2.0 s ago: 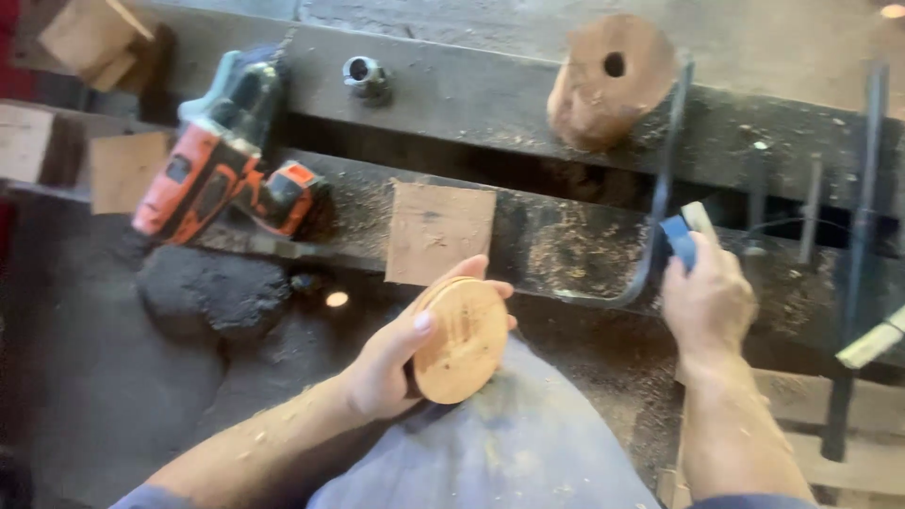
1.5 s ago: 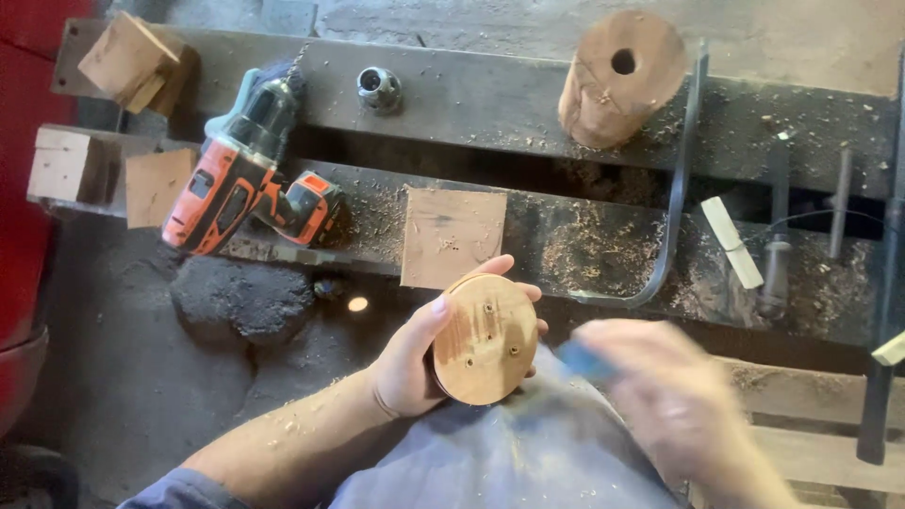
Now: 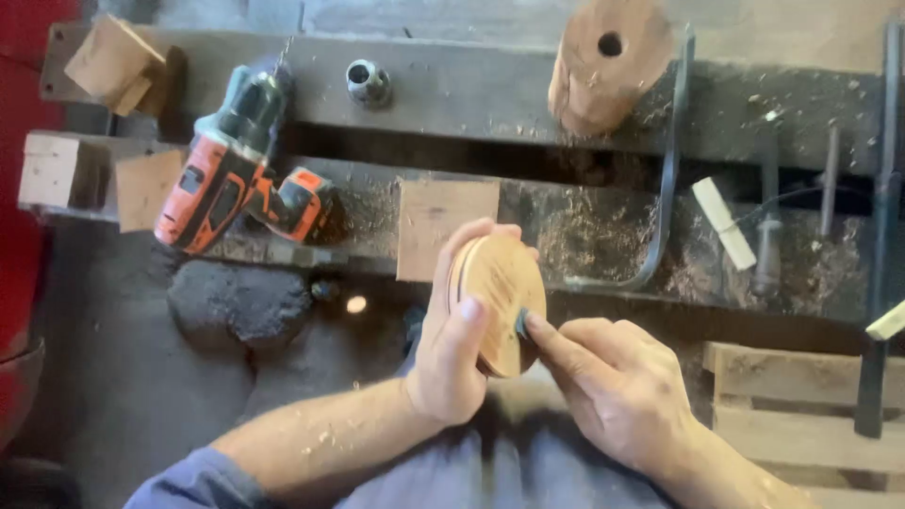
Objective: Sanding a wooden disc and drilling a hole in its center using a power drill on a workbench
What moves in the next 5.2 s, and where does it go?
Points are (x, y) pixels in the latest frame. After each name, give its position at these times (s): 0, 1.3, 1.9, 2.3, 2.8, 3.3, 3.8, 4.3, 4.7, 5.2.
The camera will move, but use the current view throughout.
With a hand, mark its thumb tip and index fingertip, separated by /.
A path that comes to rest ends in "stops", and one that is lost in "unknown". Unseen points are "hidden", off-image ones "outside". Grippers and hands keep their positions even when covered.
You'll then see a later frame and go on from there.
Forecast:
round wooden disc: (498, 305) (495, 321) (504, 357) (504, 373) (506, 366) (506, 354) (511, 346) (511, 346) (507, 355) (508, 354)
blue sandpaper strip: (525, 324) (524, 318) (515, 332) (505, 360) (517, 338) (516, 332) (517, 332) (536, 301) (523, 334) (517, 328)
left hand: (474, 301)/(492, 230) (455, 286)/(496, 246) (480, 301)/(534, 288) (487, 319)/(545, 296) (494, 309)/(552, 288) (491, 300)/(552, 281) (497, 289)/(554, 273) (493, 293)/(548, 270) (493, 293)/(553, 287) (495, 299)/(556, 285)
right hand: (552, 349)/(533, 318) (552, 344)/(532, 312) (541, 337)/(511, 305) (540, 383)/(515, 357) (556, 368)/(524, 332) (558, 365)/(527, 336) (556, 361)/(524, 332) (540, 343)/(542, 295) (573, 351)/(536, 328) (556, 351)/(524, 322)

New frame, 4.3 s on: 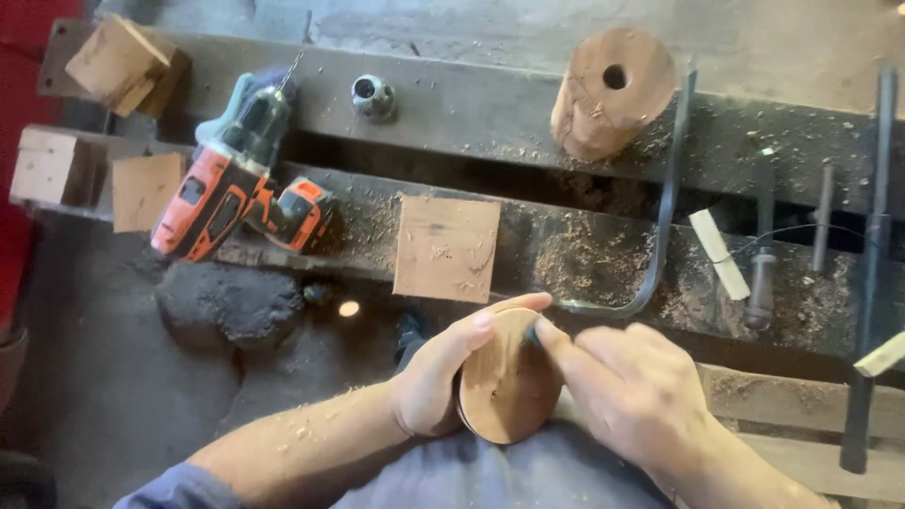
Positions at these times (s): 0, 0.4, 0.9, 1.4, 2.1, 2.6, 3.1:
round wooden disc: (508, 376) (503, 385) (505, 386) (498, 394) (489, 373) (493, 373) (482, 379)
blue sandpaper strip: (534, 334) (521, 367) (516, 359) (519, 380) (521, 405) (451, 392) (494, 334)
left hand: (492, 323)/(547, 299) (492, 323)/(551, 316) (494, 330)/(555, 316) (482, 334)/(545, 324) (461, 307)/(524, 308) (465, 304)/(530, 314) (453, 318)/(515, 314)
right hand: (537, 375)/(541, 328) (570, 385)/(534, 360) (553, 385)/(522, 354) (553, 404)/(529, 376) (558, 414)/(522, 396) (486, 414)/(452, 381) (516, 357)/(495, 328)

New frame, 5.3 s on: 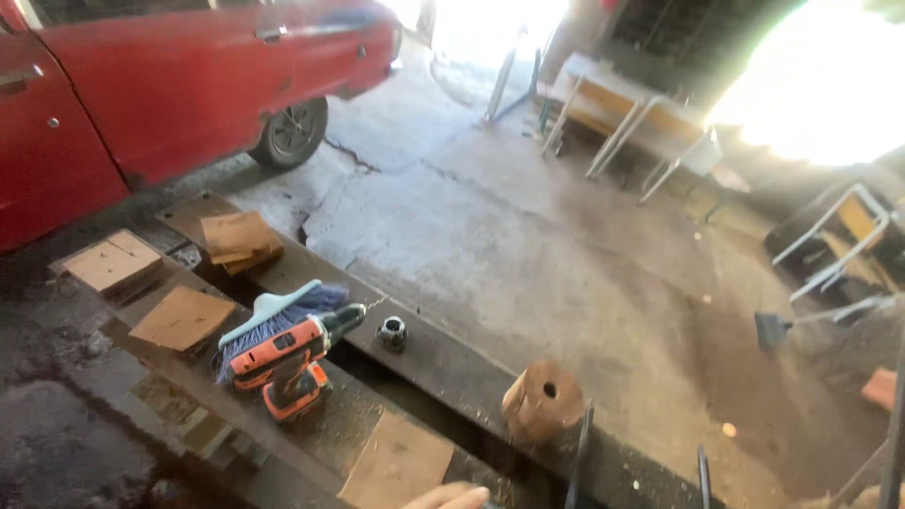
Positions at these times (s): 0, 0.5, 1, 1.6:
round wooden disc: hidden hidden outside (292, 505)

